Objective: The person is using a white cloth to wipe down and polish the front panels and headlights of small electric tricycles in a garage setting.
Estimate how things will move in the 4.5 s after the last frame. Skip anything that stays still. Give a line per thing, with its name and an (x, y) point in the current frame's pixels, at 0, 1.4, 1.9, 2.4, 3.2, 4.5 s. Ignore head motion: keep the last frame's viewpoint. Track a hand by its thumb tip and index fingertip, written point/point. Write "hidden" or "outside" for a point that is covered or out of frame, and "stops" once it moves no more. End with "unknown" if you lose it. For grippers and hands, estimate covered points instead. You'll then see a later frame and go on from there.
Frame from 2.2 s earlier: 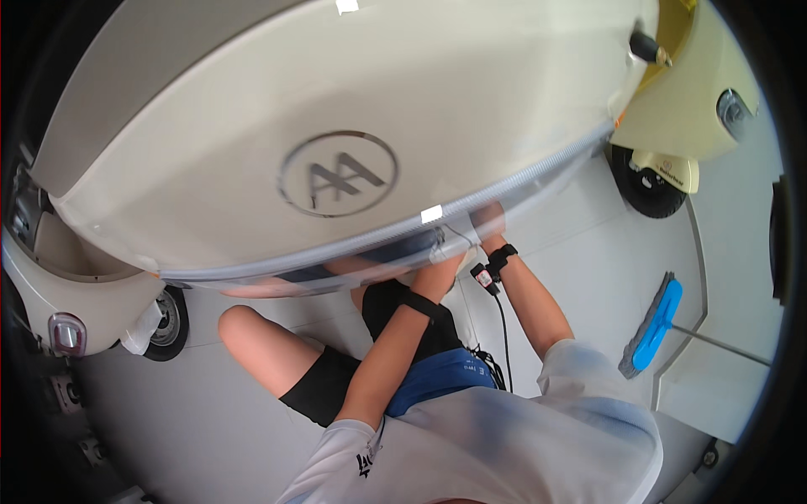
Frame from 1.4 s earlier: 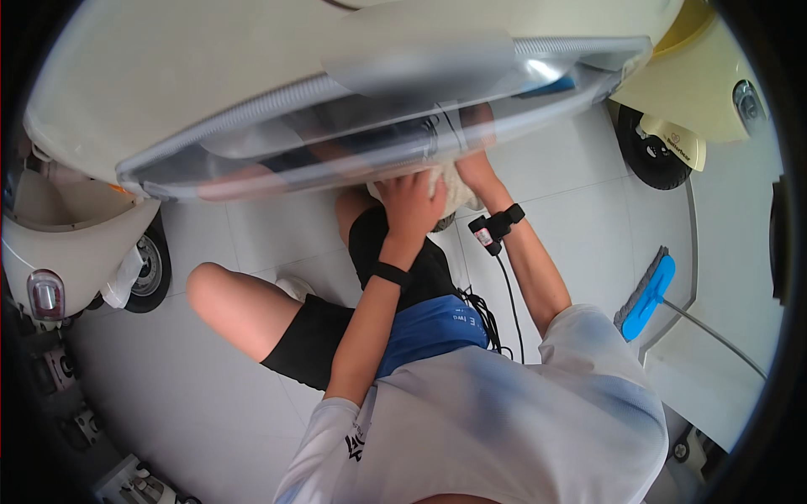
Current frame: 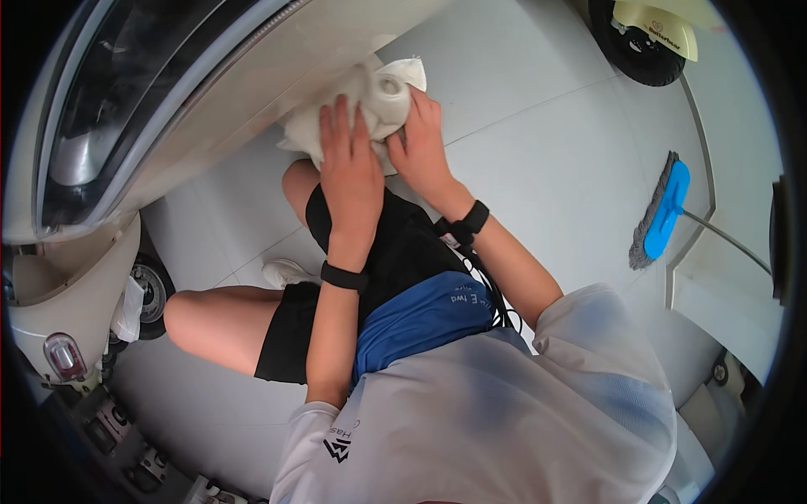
white cloth: (368, 101) (352, 115) (357, 117) (346, 117) (341, 115) (346, 121)
left hand: (367, 148)/(363, 114) (382, 154)/(369, 122) (369, 165)/(368, 140) (365, 149)/(355, 119) (357, 159)/(338, 126) (368, 162)/(342, 129)
right hand: (394, 131)/(394, 92) (404, 136)/(393, 118) (397, 150)/(385, 129) (383, 147)/(370, 112) (388, 130)/(372, 105) (394, 131)/(379, 112)

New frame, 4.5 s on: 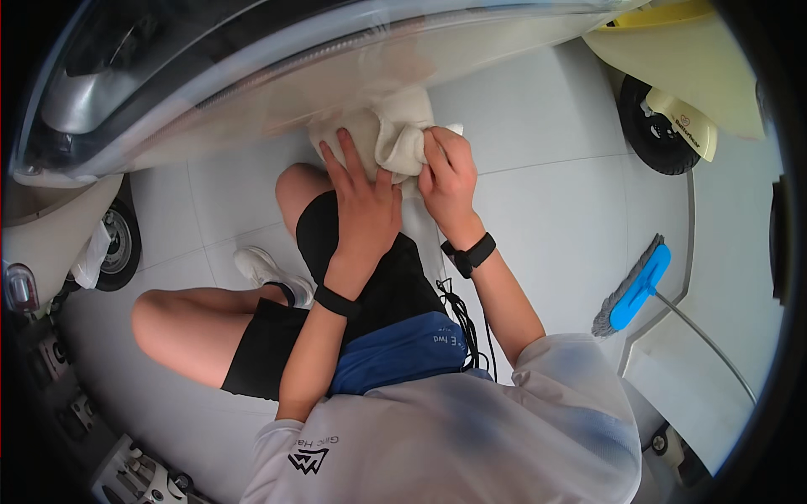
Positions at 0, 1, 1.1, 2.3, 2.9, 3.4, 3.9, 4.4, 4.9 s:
white cloth: (386, 136) (384, 138) (383, 138) (390, 143) (392, 149) (395, 155) (391, 138) (391, 152) (393, 157)
left hand: (393, 184)/(382, 144) (412, 153)/(333, 123) (412, 154)/(329, 125) (397, 150)/(329, 118) (382, 166)/(332, 119) (388, 168)/(333, 119) (390, 164)/(333, 118) (382, 169)/(324, 124) (381, 177)/(327, 138)

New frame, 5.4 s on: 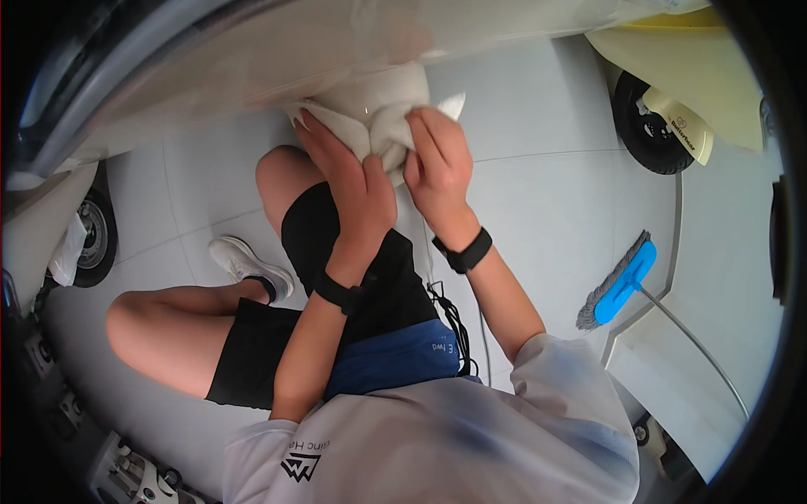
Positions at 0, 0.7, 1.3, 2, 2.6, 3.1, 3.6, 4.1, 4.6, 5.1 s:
white cloth: (378, 134) (386, 142) (380, 133) (381, 103) (379, 147) (384, 119) (399, 114) (394, 116) (393, 119) (387, 140)
left hand: (367, 162)/(307, 115) (372, 164)/(307, 119) (370, 158)/(303, 115) (369, 137)/(309, 101) (375, 162)/(316, 125) (390, 149)/(340, 100) (394, 148)/(366, 84) (397, 152)/(362, 95) (393, 165)/(376, 101) (384, 182)/(377, 121)
right hand: (420, 148)/(413, 123) (431, 156)/(422, 132) (421, 143)/(410, 119) (420, 125)/(412, 93) (398, 170)/(391, 131) (415, 143)/(400, 104) (424, 138)/(425, 106) (417, 149)/(419, 108) (417, 157)/(417, 120) (412, 175)/(415, 140)

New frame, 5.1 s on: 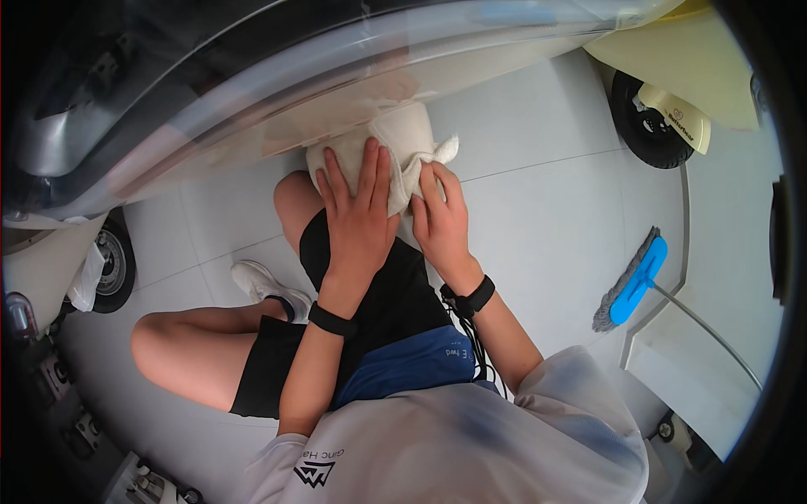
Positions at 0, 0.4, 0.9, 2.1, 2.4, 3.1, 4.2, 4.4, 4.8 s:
white cloth: (391, 166) (388, 151) (372, 143) (374, 157) (374, 145) (373, 155) (377, 163) stops
left hand: (392, 205)/(380, 149) (396, 192)/(386, 129) (397, 194)/(390, 128) (388, 203)/(394, 141) (396, 180)/(404, 121) (411, 195)/(406, 146) (400, 203)/(397, 148) (400, 202)/(392, 152) (395, 200)/(390, 150)
right hand: (417, 197)/(418, 164) (422, 175)/(418, 146) (424, 173)/(414, 143) (427, 193)/(416, 166) (430, 159)/(422, 130) (425, 189)/(419, 153) (416, 197)/(408, 158) stops

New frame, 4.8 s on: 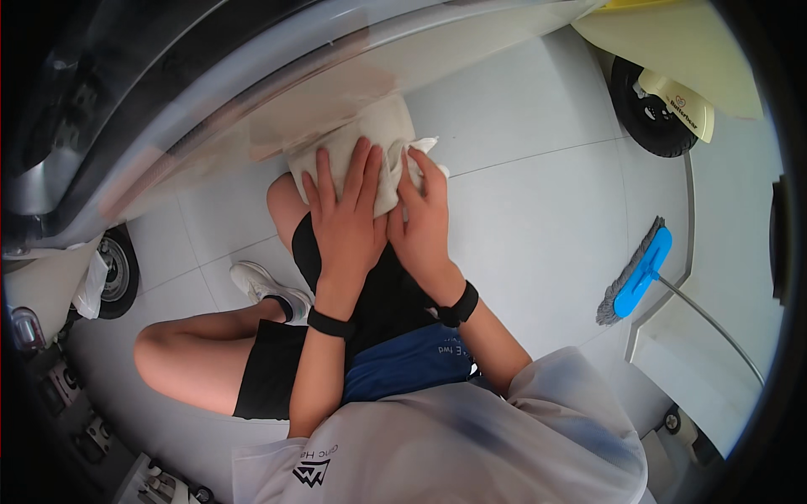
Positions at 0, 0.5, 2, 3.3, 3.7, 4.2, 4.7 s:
white cloth: (363, 166) (358, 150) (391, 212) (422, 165) (349, 151) (322, 142) (326, 159)
left hand: (382, 200)/(373, 149) (382, 172)/(404, 125) (367, 231)/(372, 195) (388, 198)/(389, 182) (310, 169)/(294, 155) (319, 151)/(311, 148) (323, 181)/(310, 172)
right hand: (402, 194)/(396, 160) (412, 156)/(412, 136) (429, 206)/(432, 193) (419, 149)/(429, 143) (339, 170)/(348, 127) (320, 131)/(330, 105) (330, 136)/(335, 118)

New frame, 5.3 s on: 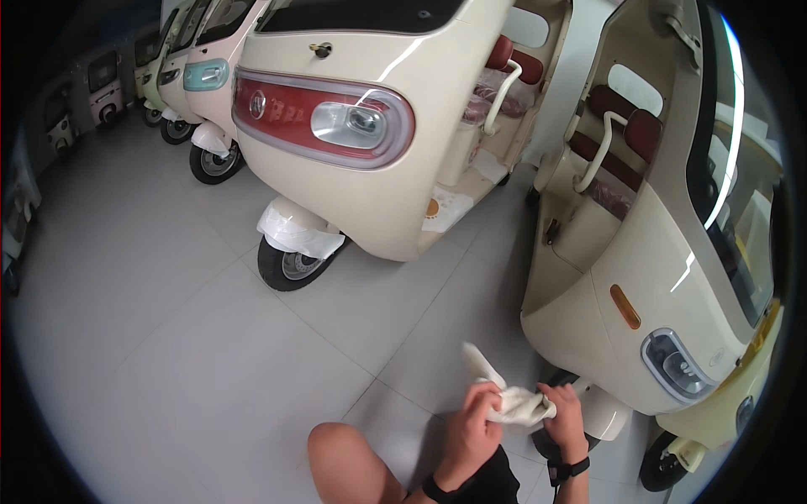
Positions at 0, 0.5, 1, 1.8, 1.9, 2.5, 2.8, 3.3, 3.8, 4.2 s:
white cloth: (514, 401) (427, 293) (380, 138) (429, 78) (432, 80) (422, 74) (404, 71) (411, 76) (409, 89) (407, 85)
left hand: (496, 410)/(498, 403) (331, 339)/(324, 329) (262, 130)/(259, 119) (406, 123)/(381, 77) (401, 121)/(370, 76) (383, 113)/(374, 64) (375, 103)/(356, 67) (365, 108)/(340, 81) (336, 108)/(330, 116) (400, 97)/(380, 77)
right hand: (539, 409)/(547, 384) (511, 259)/(535, 252) (480, 129)/(507, 119) (427, 74)/(449, 34) (428, 72)/(450, 37) (414, 58)/(420, 29) (388, 58)/(400, 26) (412, 65)/(421, 32) (442, 62)/(453, 35) (421, 75)/(423, 52)

